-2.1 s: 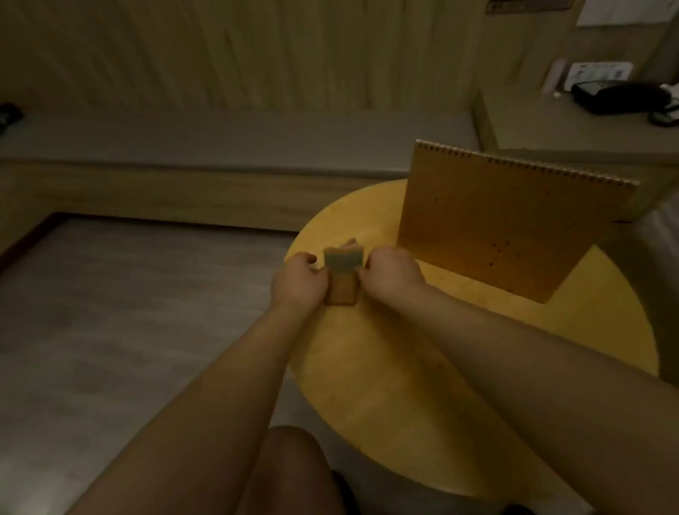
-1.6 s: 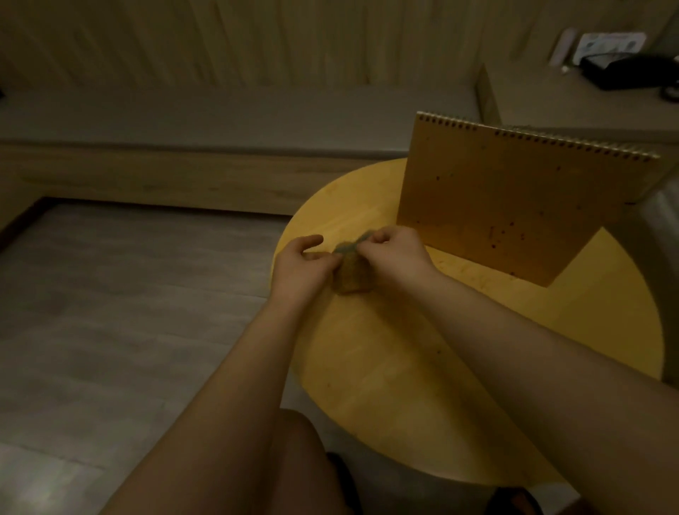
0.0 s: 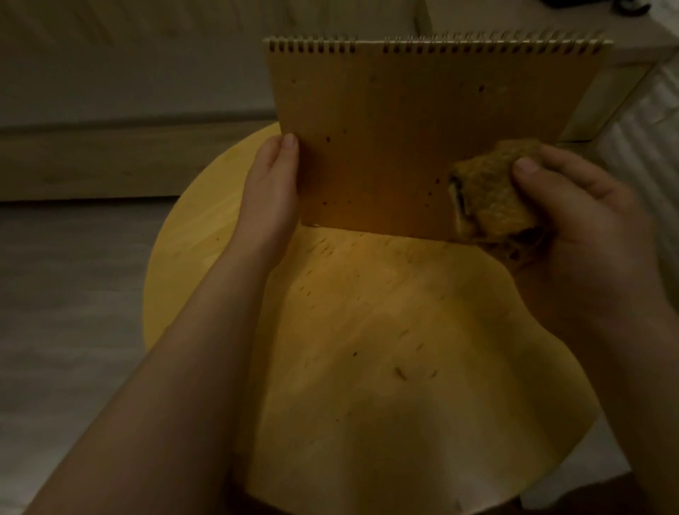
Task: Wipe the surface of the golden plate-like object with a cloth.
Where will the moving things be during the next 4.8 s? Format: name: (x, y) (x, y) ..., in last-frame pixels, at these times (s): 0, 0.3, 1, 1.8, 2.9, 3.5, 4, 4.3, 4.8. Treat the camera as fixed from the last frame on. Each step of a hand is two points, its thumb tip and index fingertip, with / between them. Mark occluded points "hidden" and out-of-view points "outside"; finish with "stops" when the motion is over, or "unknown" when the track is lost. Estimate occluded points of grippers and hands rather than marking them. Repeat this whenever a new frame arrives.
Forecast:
golden spiral-bound desk calendar: (416, 143) (400, 137) (393, 191) (383, 197) (382, 197) (381, 196) (389, 188) (374, 197) (382, 197)
folded green and brown cloth: (499, 196) (564, 169) (564, 112) (457, 127) (490, 124) (441, 163) (258, 186) (408, 180) (469, 208)
left hand: (289, 131)/(309, 134) (272, 124)/(303, 131) (243, 179)/(267, 205) (237, 176)/(267, 162) (239, 178)/(266, 163) (237, 176)/(263, 163) (254, 182)/(270, 164) (238, 178)/(267, 164) (237, 176)/(263, 162)
right hand: (519, 173)/(504, 153) (589, 128)/(540, 120) (563, 112)/(571, 94) (468, 133)/(474, 105) (502, 131)/(506, 94) (458, 179)/(459, 142) (274, 190)/(278, 161) (425, 195)/(422, 159) (478, 218)/(484, 184)

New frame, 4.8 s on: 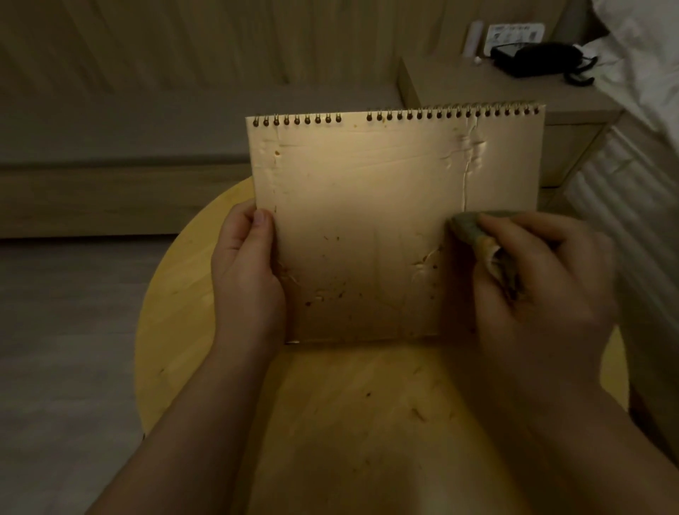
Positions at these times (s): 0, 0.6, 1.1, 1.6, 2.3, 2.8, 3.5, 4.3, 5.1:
folded green and brown cloth: (482, 242) (288, 257) (471, 257) (502, 271) (299, 296) (434, 285) (403, 305) (480, 314) (346, 351)
right hand: (492, 252)/(495, 220) (303, 261)/(302, 232) (475, 264)/(475, 229) (505, 282)/(508, 245) (308, 299)/(300, 278) (446, 306)/(442, 275) (409, 321)/(406, 297) (482, 325)/(479, 301) (357, 358)/(350, 329)

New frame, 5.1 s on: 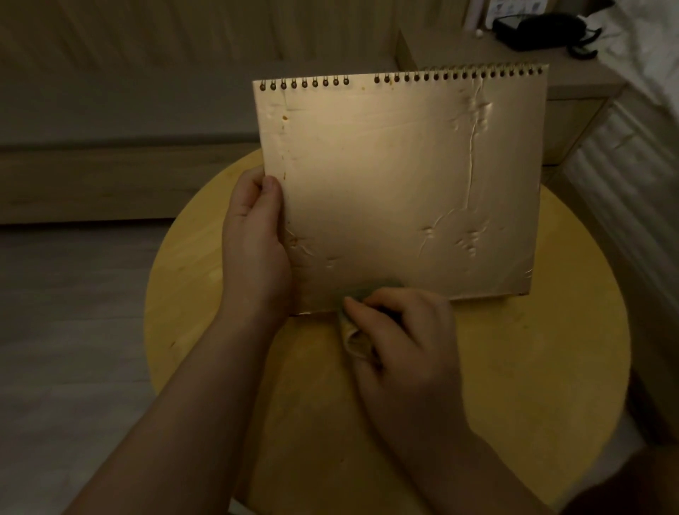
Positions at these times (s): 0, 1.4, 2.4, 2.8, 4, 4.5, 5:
folded green and brown cloth: (356, 321) (509, 206) (495, 309) (498, 160) (457, 255) (455, 100) (428, 298)
right hand: (368, 327)/(360, 298) (529, 219)/(524, 196) (505, 310)/(491, 299) (512, 155)/(512, 142) (469, 251)/(464, 236) (473, 90)/(470, 80) (437, 301)/(430, 289)

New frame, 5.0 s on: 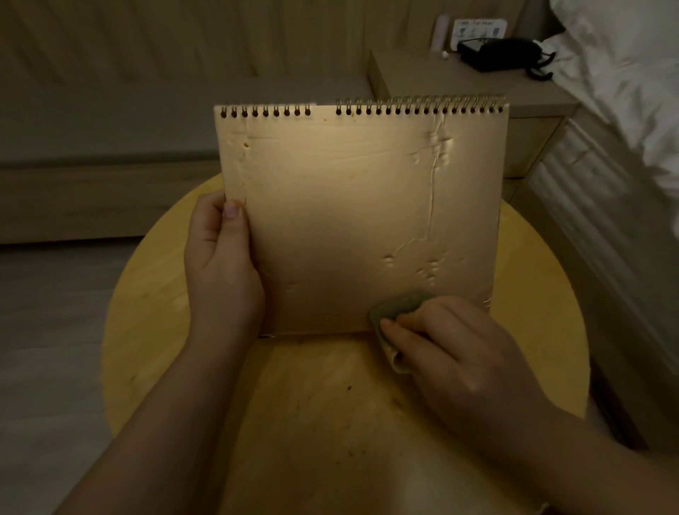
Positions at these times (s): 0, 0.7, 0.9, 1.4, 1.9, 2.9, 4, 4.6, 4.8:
folded green and brown cloth: (395, 321) (367, 116) (366, 178) (350, 330) (330, 131) (301, 250) (279, 309) (230, 143) (249, 214)
right hand: (403, 324)/(397, 312) (390, 102)/(384, 91) (382, 177)/(377, 160) (358, 323)/(357, 314) (346, 118)/(343, 108) (312, 240)/(312, 227) (289, 289)/(292, 286) (245, 128)/(247, 128) (261, 213)/(258, 200)

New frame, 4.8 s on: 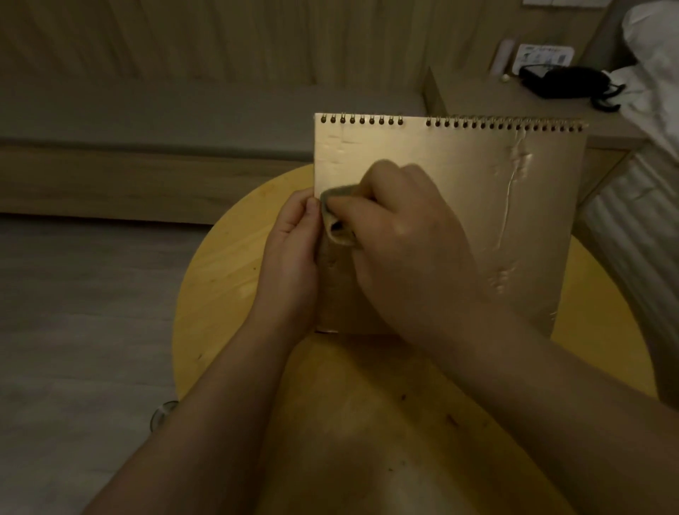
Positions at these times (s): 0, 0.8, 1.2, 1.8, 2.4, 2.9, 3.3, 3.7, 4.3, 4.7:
golden spiral-bound desk calendar: (441, 231) (444, 232) (443, 229) (437, 226) (429, 225) stops
folded green and brown cloth: (338, 216) (345, 171) (344, 235) (339, 330) (517, 307) (399, 321) (340, 328) (505, 315) (592, 156) (546, 152)
left hand: (319, 201)/(347, 198) (314, 198)/(345, 183) (316, 200)/(345, 188) (323, 199)/(342, 181) (320, 196)/(346, 183) (319, 195)/(339, 180) (319, 195)/(341, 181) (320, 194)/(348, 180) (317, 190)/(338, 171) (315, 192)/(340, 176)
right hand: (351, 216)/(347, 204) (362, 163)/(356, 160) (359, 232)/(354, 219) (354, 319)/(349, 311) (533, 312)/(524, 295) (411, 312)/(405, 298) (355, 313)/(349, 303) (518, 323)/(506, 303) (587, 172)/(601, 166) (538, 194)/(539, 162)

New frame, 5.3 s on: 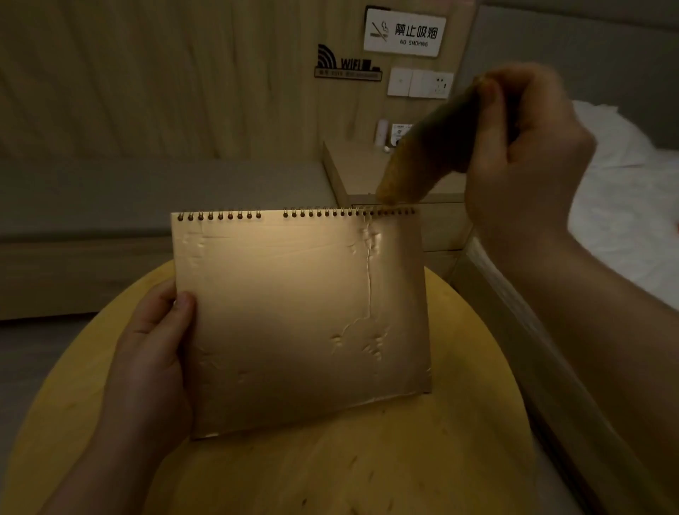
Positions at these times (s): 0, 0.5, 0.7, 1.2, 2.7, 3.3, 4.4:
folded green and brown cloth: (435, 143) (388, 267) (377, 288) (371, 298) (332, 330) (295, 329) hidden
right hand: (496, 92)/(485, 90) (387, 291)/(387, 245) (379, 277)/(386, 224) (359, 289)/(376, 221) (328, 341)/(329, 275) (294, 401)/(272, 346) (235, 350)/(210, 298)

